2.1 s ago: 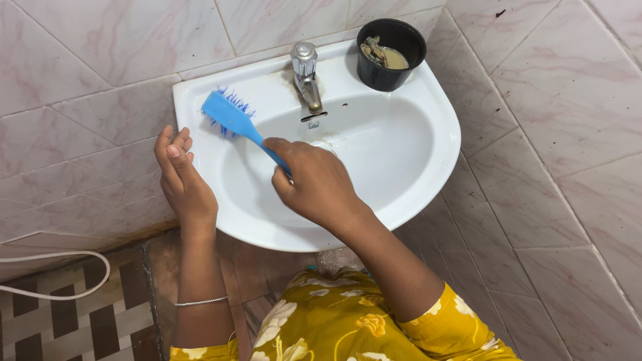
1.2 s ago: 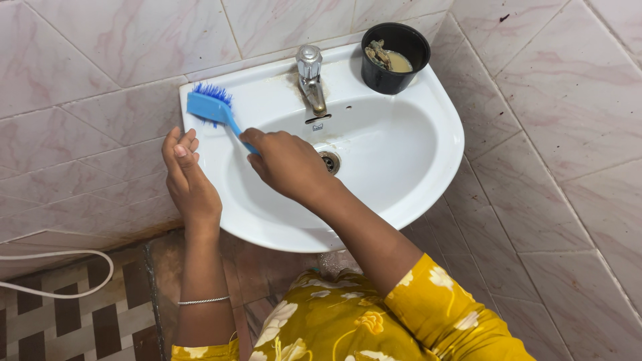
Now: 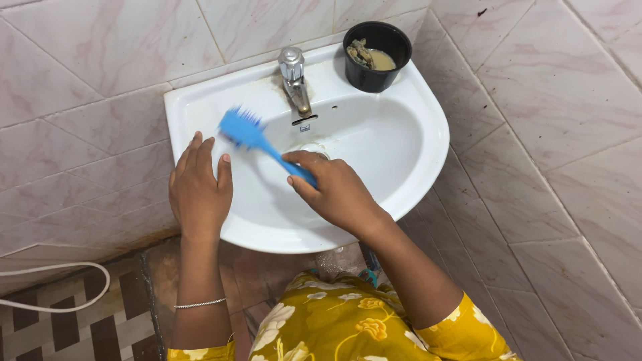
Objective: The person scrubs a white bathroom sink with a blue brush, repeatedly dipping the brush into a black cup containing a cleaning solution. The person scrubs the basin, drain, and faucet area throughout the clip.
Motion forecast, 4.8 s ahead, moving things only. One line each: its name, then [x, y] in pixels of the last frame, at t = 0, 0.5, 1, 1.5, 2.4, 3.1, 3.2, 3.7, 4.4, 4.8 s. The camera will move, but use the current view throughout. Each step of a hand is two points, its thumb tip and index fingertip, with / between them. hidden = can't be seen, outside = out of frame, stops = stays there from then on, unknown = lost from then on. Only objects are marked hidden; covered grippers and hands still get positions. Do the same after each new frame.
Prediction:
blue scrub brush: [265, 146] [282, 146] [281, 172] [281, 172] [290, 170] [315, 165] [289, 180] [277, 187] [293, 192] [310, 188]
right hand: [288, 178]/[284, 154] [309, 171]/[306, 157] [308, 188]/[304, 174] [304, 186]/[301, 173] [315, 184]/[310, 171] [326, 174]/[324, 166] [315, 179]/[310, 175] [316, 186]/[307, 182] [328, 186]/[319, 185] [337, 186]/[332, 183]

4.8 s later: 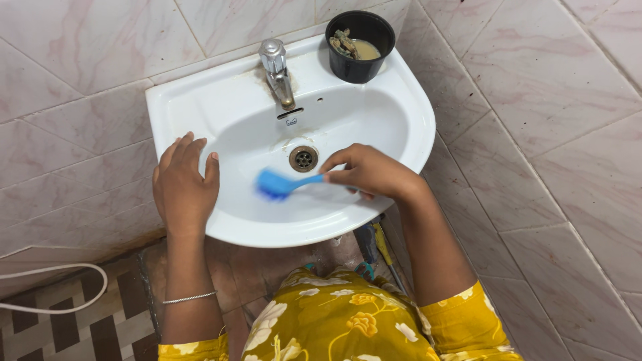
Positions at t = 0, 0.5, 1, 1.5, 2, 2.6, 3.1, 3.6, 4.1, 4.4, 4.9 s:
blue scrub brush: [297, 183] [324, 169] [317, 177] [297, 187] [293, 190] [341, 158] [314, 172] [268, 178] [300, 172] [316, 169] [314, 174]
left hand: [212, 156]/[203, 144] [213, 156]/[203, 144] [232, 163]/[210, 128] [234, 150]/[216, 114] stops
right hand: [323, 181]/[319, 179] [329, 172]/[328, 164] [334, 181]/[331, 173] [329, 190]/[324, 186] [326, 192]/[321, 186] [353, 166]/[353, 158] [331, 178]/[329, 171] [296, 191]/[291, 183] [310, 181]/[309, 172] [329, 176]/[328, 167] [328, 181]/[326, 174]

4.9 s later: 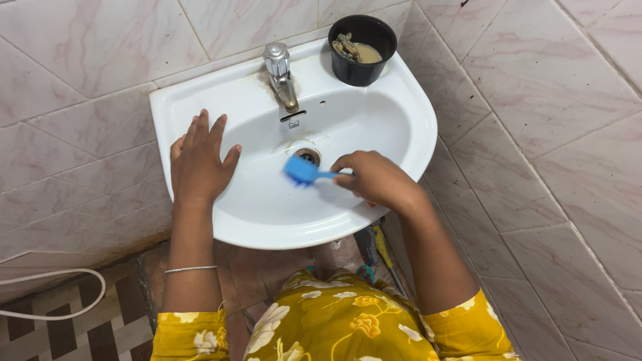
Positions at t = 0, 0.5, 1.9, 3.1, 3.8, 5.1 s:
blue scrub brush: [320, 174] [322, 179] [322, 177] [324, 177] [340, 166] [326, 178]
right hand: [334, 181]/[332, 174] [344, 184]/[339, 178] [341, 186]/[338, 178] [340, 187]/[338, 178] [357, 175]/[355, 168] [346, 186]/[340, 176]

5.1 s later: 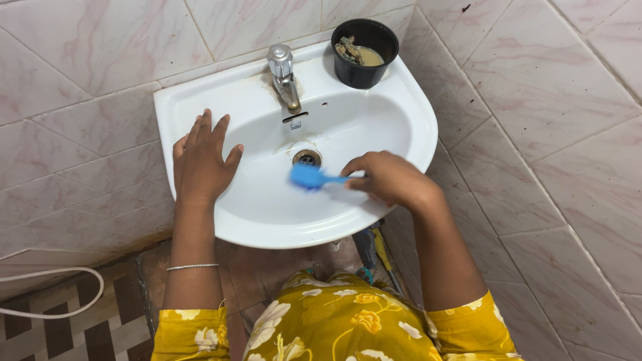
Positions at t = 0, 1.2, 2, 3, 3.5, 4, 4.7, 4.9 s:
blue scrub brush: [327, 179] [312, 168] [318, 168] [357, 149] [336, 160] [331, 171] [343, 157] [318, 181]
right hand: [347, 187]/[341, 177] [334, 181]/[329, 167] [330, 180]/[326, 169] [369, 165]/[368, 156] [349, 171]/[349, 164] [351, 177]/[351, 169] [357, 167]/[356, 161] [347, 179]/[345, 173]

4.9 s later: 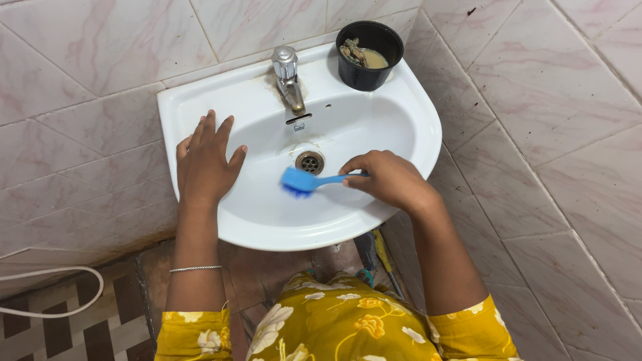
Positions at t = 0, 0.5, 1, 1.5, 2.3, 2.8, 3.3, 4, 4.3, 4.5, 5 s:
blue scrub brush: [320, 182] [372, 138] [329, 169] [362, 100] [329, 106] [329, 114] [321, 110] [324, 113] [328, 120] [328, 112] [331, 116]
left hand: [243, 149]/[229, 119] [244, 149]/[230, 119] [244, 150]/[229, 119] [265, 134]/[232, 89] [312, 127]/[275, 51] stops
right hand: [350, 180]/[348, 173] [385, 155]/[385, 142] [349, 177]/[349, 168] [399, 129]/[395, 110] [354, 138]/[352, 119] [352, 145]/[353, 127] [337, 141]/[340, 122] [342, 139]/[345, 125] [348, 146]/[350, 132] [344, 138]/[346, 126] [349, 142]/[350, 133]

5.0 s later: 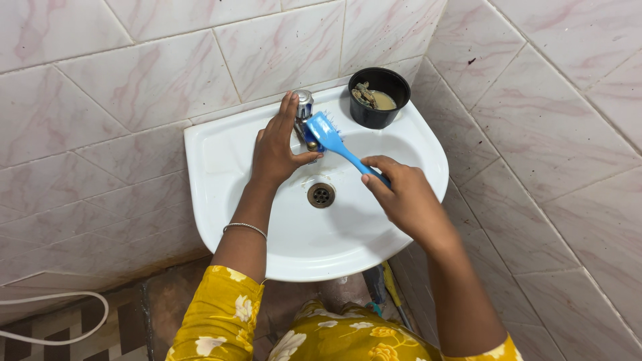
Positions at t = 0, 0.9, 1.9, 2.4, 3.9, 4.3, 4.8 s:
blue scrub brush: [346, 153] [373, 138] [402, 99] [397, 101] [279, 172] [299, 161] [291, 175]
left hand: [321, 162]/[294, 94] [327, 165]/[295, 94] [366, 129]/[362, 99] [366, 133]/[365, 102] [234, 156]/[237, 141] stops
right hand: [363, 177]/[363, 168] [399, 172]/[394, 149] [413, 103]/[411, 99] [404, 107]/[403, 102] [298, 193]/[297, 176] [307, 188]/[308, 171] [310, 198]/[309, 183]

